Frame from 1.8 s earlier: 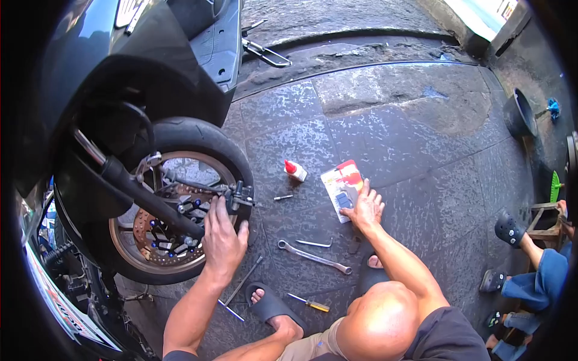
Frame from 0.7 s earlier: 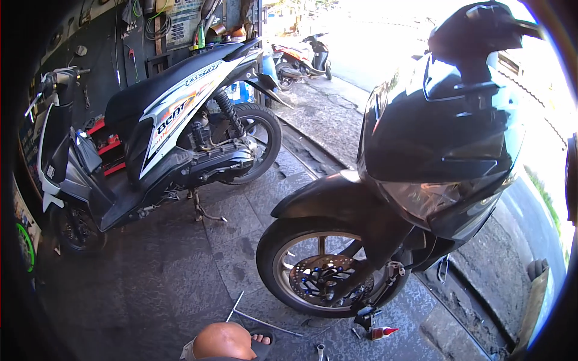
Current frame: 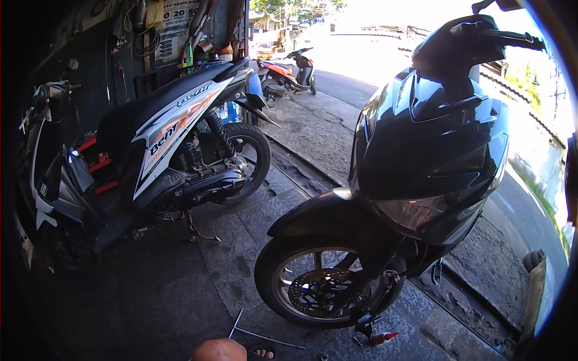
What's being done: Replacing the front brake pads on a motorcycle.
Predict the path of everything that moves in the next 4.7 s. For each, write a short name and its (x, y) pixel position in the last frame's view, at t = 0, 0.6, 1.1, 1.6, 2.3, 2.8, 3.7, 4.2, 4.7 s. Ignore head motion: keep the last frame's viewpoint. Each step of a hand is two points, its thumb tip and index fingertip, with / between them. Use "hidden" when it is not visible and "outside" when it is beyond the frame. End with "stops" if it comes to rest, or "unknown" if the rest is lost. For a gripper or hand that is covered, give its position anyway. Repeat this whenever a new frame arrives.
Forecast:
brake caliper with mounting bracket: (365, 325) (365, 325) (365, 325) (365, 325) (365, 325) (365, 325) (365, 325) (373, 332) (401, 347)
left hand: outside outside outside outside outside outside outside (334, 344)/(335, 326) (402, 329)/(401, 329)
right hand: outside outside outside outside outside outside outside (372, 343)/(377, 342) outside

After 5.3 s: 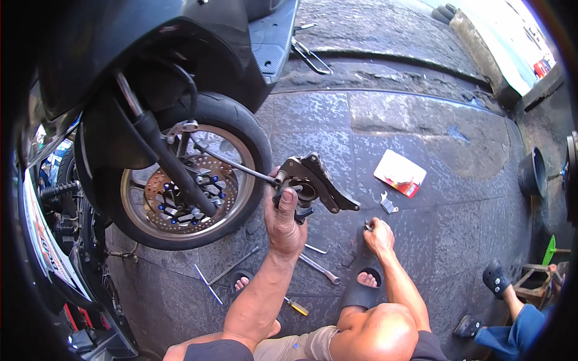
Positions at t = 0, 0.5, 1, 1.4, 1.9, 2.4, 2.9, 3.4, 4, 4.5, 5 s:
brake caliper with mounting bracket: (308, 186) (300, 182) (300, 174) (302, 175) (306, 180) (308, 181) (302, 188) (301, 194) (294, 206) (294, 203) (289, 200)
grey brake pad: (368, 226) (359, 223) (321, 211) (307, 193) (298, 187) (301, 189) (294, 195) (296, 198) (292, 210) stops
left hand: (291, 192)/(283, 165) (267, 182)/(279, 163) (266, 179)/(282, 162) (263, 181)/(287, 161) (273, 183)/(293, 164) (280, 179)/(290, 171) (281, 178)/(286, 174) (321, 227)/(253, 176) (310, 236)/(265, 185) (306, 240)/(262, 187) (300, 238)/(261, 185)
right hand: (368, 230)/(373, 224) (372, 217)/(369, 217) (337, 221)/(339, 212) (321, 208)/(321, 201) (315, 201)/(317, 194) (312, 203)/(319, 198) (325, 200)/(331, 190) (326, 190)/(329, 192) (312, 209)/(322, 196) (307, 208)/(321, 188) (307, 209)/(323, 188)

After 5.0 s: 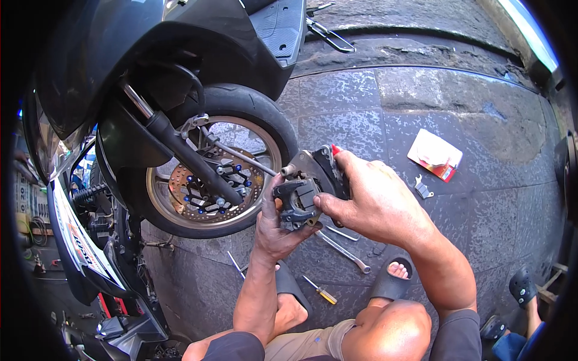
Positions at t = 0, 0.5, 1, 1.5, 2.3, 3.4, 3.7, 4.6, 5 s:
brake caliper with mounting bracket: (307, 188) (306, 185) (318, 190) (317, 189) (314, 179) (317, 172) (317, 170) (321, 181) (320, 186)
grey brake pad: (305, 196) (306, 192) (317, 198) (317, 196) (310, 186) (316, 180) (312, 177) (321, 188) (323, 191)
left hand: (322, 228)/(279, 172) (323, 234)/(283, 172) (325, 235)/(288, 173) (326, 240)/(288, 176) (316, 226)/(282, 172) (324, 222)/(284, 171) (319, 219)/(280, 169) (335, 223)/(287, 175) (335, 224)/(289, 178)
right hand: (325, 198)/(343, 174) (324, 197)/(343, 167) (344, 219)/(342, 130) (339, 230)/(327, 173) (351, 237)/(366, 226) (326, 204)/(330, 199) (322, 200)/(323, 196) (328, 210)/(326, 198) (361, 195)/(380, 156)

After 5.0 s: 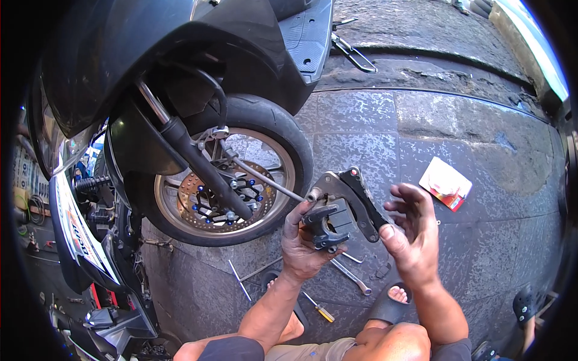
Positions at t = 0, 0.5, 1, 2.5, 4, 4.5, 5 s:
brake caliper with mounting bracket: (337, 212) (335, 212) (330, 208) (289, 199) (294, 199) (295, 201) (289, 203)
grey brake pad: (340, 218) (336, 218) (329, 213) (277, 209) (281, 208) (282, 211) (285, 212)
metal pad retaining pin: hidden hidden hidden (321, 230) (308, 232) (311, 237) (303, 239)
left hand: (347, 250)/(307, 202) (345, 259)/(307, 204) (337, 253)/(298, 193) (271, 239)/(304, 205) (282, 242)/(305, 206) (278, 245)/(300, 206) (270, 238)/(303, 213)
right hand: (380, 228)/(399, 188) (341, 227)/(356, 209) (385, 193)/(374, 188) (337, 233)/(332, 221) (316, 230)/(316, 247) (316, 247)/(317, 230) (311, 233)/(314, 255)

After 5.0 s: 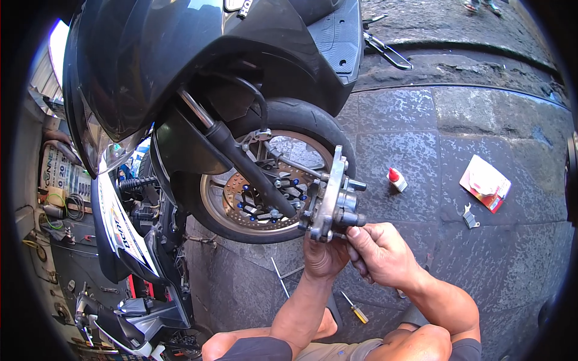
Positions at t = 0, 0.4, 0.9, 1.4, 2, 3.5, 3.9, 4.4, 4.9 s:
brake caliper with mounting bracket: (330, 201) (341, 202) (372, 199) (359, 201) (357, 200) (333, 211) (313, 213) (327, 204) (309, 211)
grey brake pad: (325, 210) (327, 210) (372, 204) (353, 205) (349, 204) hidden hidden hidden hidden
grey brake pad: (470, 218) (470, 218) (470, 218) (470, 218) (472, 216) hidden (210, 237) (218, 234) (187, 237)
left hand: (309, 235)/(344, 212) (315, 240)/(357, 215) (341, 232)/(345, 186) (327, 193)/(337, 185) (324, 198)/(346, 181) (319, 207)/(350, 184) (307, 206)/(335, 182) (314, 203)/(341, 181) (314, 211)/(297, 184)
right hand: (349, 230)/(351, 252) (357, 230)/(355, 253) (408, 214)/(410, 195) (469, 249)/(475, 244) (481, 215)/(482, 211) (311, 205)/(324, 196) (299, 253)/(301, 204) (330, 231)/(313, 200) (330, 230)/(308, 204)

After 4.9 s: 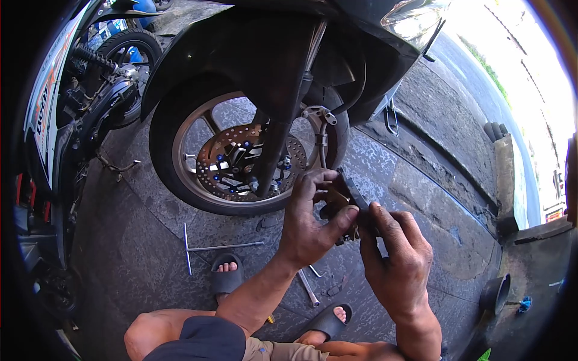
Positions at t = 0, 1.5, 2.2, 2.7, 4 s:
brake caliper with mounting bracket: (350, 208) (367, 198) (349, 183) (348, 186) (346, 194)
metal pad retaining pin: hidden (377, 236) (360, 218) (349, 219) (345, 229)
left hand: (348, 209)/(331, 177) (365, 237)/(377, 187) (350, 238)/(345, 174) (345, 246)/(342, 178) (331, 246)/(334, 185)
right hand: (371, 230)/(376, 205) (410, 182)/(407, 170) (392, 177)/(385, 158) (353, 230)/(354, 219) (350, 236)/(353, 231)

